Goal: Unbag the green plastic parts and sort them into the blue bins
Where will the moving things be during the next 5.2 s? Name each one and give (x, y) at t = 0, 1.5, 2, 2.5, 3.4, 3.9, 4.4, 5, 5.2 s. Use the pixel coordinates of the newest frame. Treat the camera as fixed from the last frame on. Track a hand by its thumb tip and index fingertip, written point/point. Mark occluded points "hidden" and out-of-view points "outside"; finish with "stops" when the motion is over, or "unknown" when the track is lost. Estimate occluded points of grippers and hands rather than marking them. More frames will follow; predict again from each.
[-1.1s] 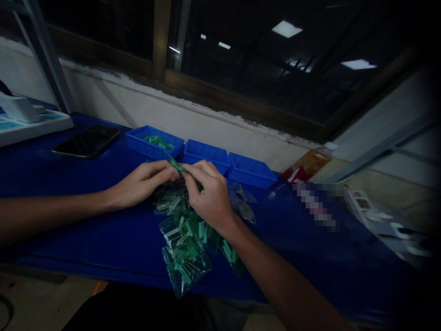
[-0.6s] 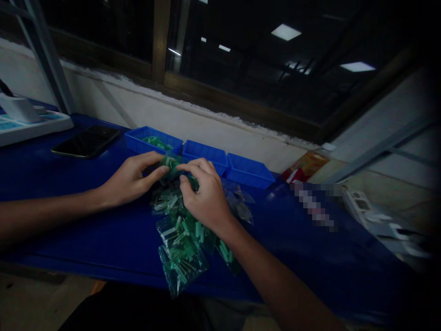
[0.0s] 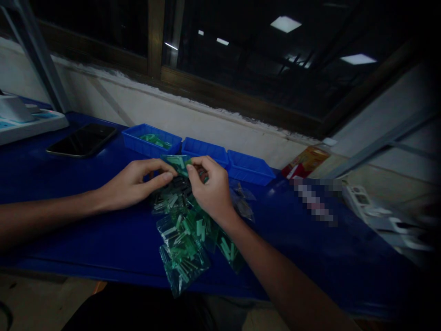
small clear bag of green parts: (178, 165) (153, 138) stops
left hand: (172, 173)/(175, 177) (154, 155)/(154, 142) (152, 155)/(152, 140) (156, 180)/(165, 179) (177, 182)/(181, 173) (182, 191)/(184, 182) (180, 186)/(182, 187) (179, 192)/(182, 192) (178, 190)/(183, 191)

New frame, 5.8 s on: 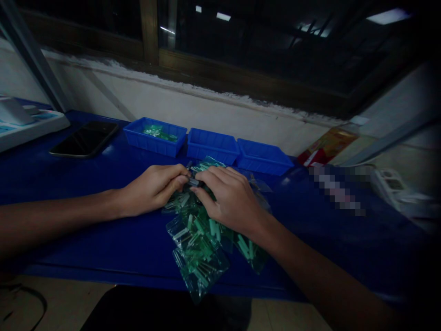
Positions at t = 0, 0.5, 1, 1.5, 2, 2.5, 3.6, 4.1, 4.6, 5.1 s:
small gray-green plastic piece: (193, 182) (194, 181) (190, 178) (192, 179) (194, 178) (193, 180) (193, 182) (196, 183) (192, 181) (200, 170)
left hand: (186, 179)/(187, 184) (188, 181)/(188, 183) (186, 182)/(190, 177) (188, 184)/(190, 176) (188, 185)/(192, 174) (188, 184)/(191, 175) (186, 180)/(186, 184) (188, 184)/(187, 186) (184, 184)/(189, 177) (186, 182)/(189, 179)
right hand: (194, 189)/(198, 185) (194, 188)/(196, 181) (195, 184)/(197, 184) (196, 182)/(197, 183) (197, 183)/(197, 184) (197, 184)/(197, 183) (194, 187)/(194, 180) (192, 190)/(192, 181) (195, 185)/(195, 184) (208, 172)/(206, 168)

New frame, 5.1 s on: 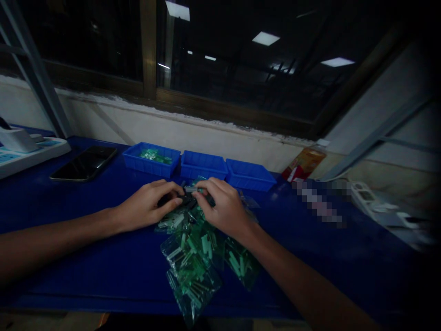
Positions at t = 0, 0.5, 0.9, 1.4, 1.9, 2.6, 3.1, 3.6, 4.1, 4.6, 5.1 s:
small gray-green plastic piece: (192, 189) (223, 168) hidden hidden hidden hidden hidden hidden hidden hidden hidden
small gray-green plastic piece: hidden hidden (171, 196) (181, 197) (185, 197) (183, 198) (186, 200) (184, 201) (184, 199) stops
left hand: (180, 201)/(182, 197) (165, 195)/(177, 193) (168, 195)/(169, 193) (177, 195)/(173, 201) (178, 203)/(182, 194) (179, 204)/(182, 195) (179, 201)/(181, 197) (178, 202)/(178, 201) (180, 201)/(180, 198) stops
right hand: (199, 191)/(198, 187) (225, 171)/(224, 168) (216, 176)/(215, 174) (188, 201)/(187, 197) (187, 200)/(191, 205) (187, 201)/(189, 203) (186, 203)/(188, 201) (184, 208)/(185, 200) (185, 206)/(186, 200) (188, 198)/(189, 201) (186, 201)/(187, 199)

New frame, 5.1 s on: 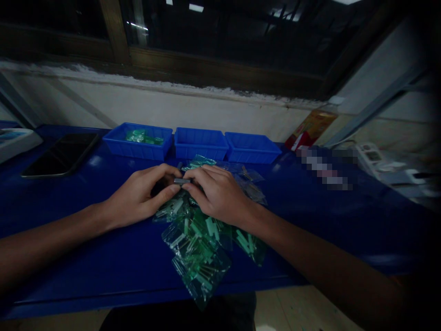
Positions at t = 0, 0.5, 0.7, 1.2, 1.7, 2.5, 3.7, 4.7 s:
small gray-green plastic piece: (181, 181) (184, 185) (183, 180) (183, 182) (184, 183) (197, 162) hidden hidden
left hand: (179, 188)/(181, 181) (176, 183)/(176, 186) (178, 187)/(181, 178) (177, 186)/(181, 178) (176, 186)/(178, 183) (172, 182)/(173, 182) (173, 189)/(177, 188) (171, 190)/(176, 184)
right hand: (185, 185)/(187, 182) (183, 190)/(184, 183) (185, 185)/(188, 184) (186, 187)/(187, 184) (184, 188)/(185, 183) (201, 167)/(200, 164) unknown

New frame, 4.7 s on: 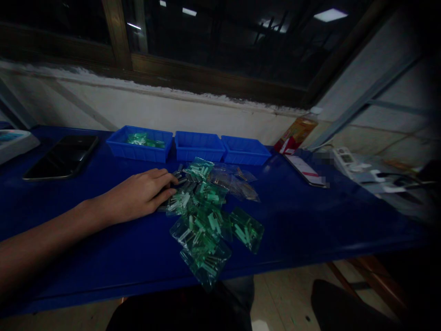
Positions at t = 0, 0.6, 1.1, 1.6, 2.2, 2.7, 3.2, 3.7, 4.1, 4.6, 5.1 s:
small gray-green plastic piece: hidden hidden hidden (164, 183) (179, 184) (184, 182) (181, 180) (181, 181) (182, 182) (182, 182) (180, 180)
left hand: (175, 190)/(178, 185) (163, 191)/(182, 188) (161, 197)/(176, 191) (159, 183)/(159, 181) (177, 180)/(174, 192) (178, 182)/(175, 189) (178, 182)/(178, 178) (179, 185)/(180, 177) (178, 182)/(178, 184) (178, 185)/(179, 182) (178, 185)/(180, 175)

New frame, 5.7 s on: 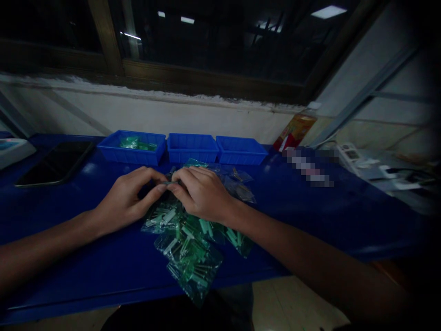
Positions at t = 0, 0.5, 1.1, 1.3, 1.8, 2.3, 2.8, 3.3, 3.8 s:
left hand: (165, 187)/(166, 184) (165, 191)/(167, 178) (166, 189)/(168, 175) (165, 192)/(167, 184) (164, 187)/(166, 180) (165, 186)/(166, 189) (165, 188)/(167, 181) (167, 191)/(168, 177) (165, 187)/(163, 191)

